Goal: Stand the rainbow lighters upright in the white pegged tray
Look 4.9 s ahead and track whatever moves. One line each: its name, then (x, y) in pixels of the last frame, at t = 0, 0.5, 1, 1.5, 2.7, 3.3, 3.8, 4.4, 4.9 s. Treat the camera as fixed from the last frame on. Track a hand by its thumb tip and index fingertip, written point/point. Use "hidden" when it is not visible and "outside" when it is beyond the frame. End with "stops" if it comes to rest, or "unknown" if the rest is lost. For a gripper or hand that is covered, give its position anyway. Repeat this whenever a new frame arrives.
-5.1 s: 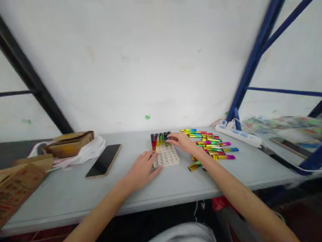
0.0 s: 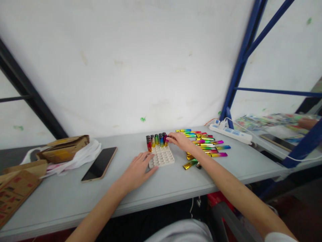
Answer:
green and gold lighter: hidden hidden hidden (186, 136) (172, 137) (169, 140) (169, 138) (158, 140) (158, 141)
right hand: (167, 139)/(168, 140) (166, 140)/(168, 139) (179, 129)/(179, 132) (187, 139)/(186, 138) (170, 129)/(173, 140) (168, 132)/(168, 143) (164, 137)/(164, 137) (159, 139)/(156, 135) (159, 140)/(157, 137)

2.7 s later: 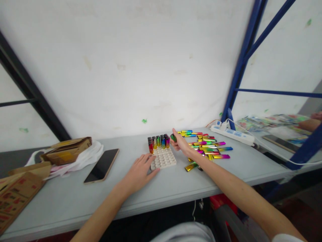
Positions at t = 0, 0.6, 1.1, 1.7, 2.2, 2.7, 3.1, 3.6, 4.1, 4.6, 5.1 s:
green and gold lighter: (174, 138) (170, 141) (170, 140) (160, 142) stops
pink and gold lighter: hidden hidden hidden hidden hidden (177, 137) (177, 138) (178, 130) (172, 134) (170, 141) (172, 137)
right hand: (172, 131)/(174, 142) (169, 134)/(170, 145) (165, 139)/(165, 138) (160, 140)/(158, 137) (160, 141)/(158, 139) (176, 131)/(174, 130) (177, 143)/(177, 143) (177, 128)/(178, 131) (172, 126)/(171, 137) (169, 135)/(173, 144) (171, 130)/(167, 135)

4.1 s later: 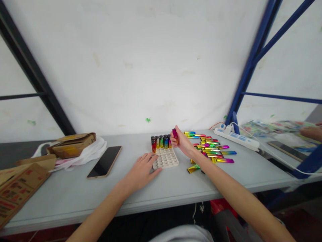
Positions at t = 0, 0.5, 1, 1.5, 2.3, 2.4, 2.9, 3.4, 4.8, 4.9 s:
pink and gold lighter: (175, 134) (173, 141) (174, 137) (171, 143) stops
red and gold lighter: hidden hidden hidden hidden hidden hidden (180, 140) (180, 128) (167, 144) (163, 143)
right hand: (176, 127)/(173, 137) (172, 135)/(175, 144) (174, 130)/(169, 135) (171, 141)/(173, 142) (170, 145)/(174, 147) (173, 140)/(177, 145) (181, 142)/(181, 142) (180, 130)/(179, 129) (165, 137)/(161, 144) (160, 143)/(160, 146)

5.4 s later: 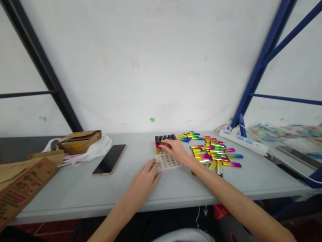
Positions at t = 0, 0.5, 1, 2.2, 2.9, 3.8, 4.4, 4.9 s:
white pegged tray: (168, 159) (168, 159) (168, 159) (167, 152) stops
left hand: (159, 173)/(161, 164) (158, 172)/(163, 167) (160, 170)/(163, 169) (157, 159)/(160, 161) (157, 160)/(160, 160) stops
right hand: (161, 146)/(160, 146) (158, 150)/(160, 148) (175, 142)/(176, 137) (170, 140)/(164, 132) (170, 139)/(163, 132) (200, 129)/(195, 126) (196, 131)/(194, 131) (192, 136)/(191, 135)

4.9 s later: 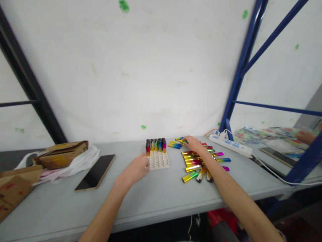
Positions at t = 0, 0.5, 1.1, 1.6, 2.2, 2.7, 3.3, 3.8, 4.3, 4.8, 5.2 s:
green and gold lighter: (183, 141) (179, 137) (160, 141) (158, 148) (158, 144) (156, 144) (155, 148) stops
right hand: (183, 143)/(183, 142) (175, 136)/(175, 139) (160, 132)/(159, 142) (159, 141)/(160, 150) (158, 139)/(157, 143) (158, 140)/(158, 138) (155, 147)/(155, 145) (158, 141)/(157, 138) (179, 142)/(178, 140) (176, 148)/(177, 148) (177, 144)/(177, 143)

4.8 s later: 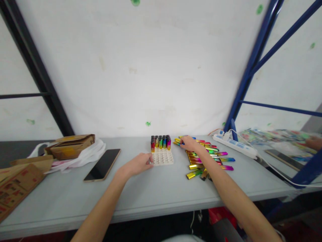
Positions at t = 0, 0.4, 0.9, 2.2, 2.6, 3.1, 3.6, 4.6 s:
blue and gold lighter: (179, 143) (180, 139) (179, 134) (169, 143) (166, 142) stops
right hand: (180, 145)/(181, 145) (181, 141)/(181, 140) (179, 127)/(176, 132) (167, 136)/(164, 139) (165, 144)/(165, 141) (163, 144)/(164, 142) (164, 144)/(164, 140) (183, 146)/(181, 145)

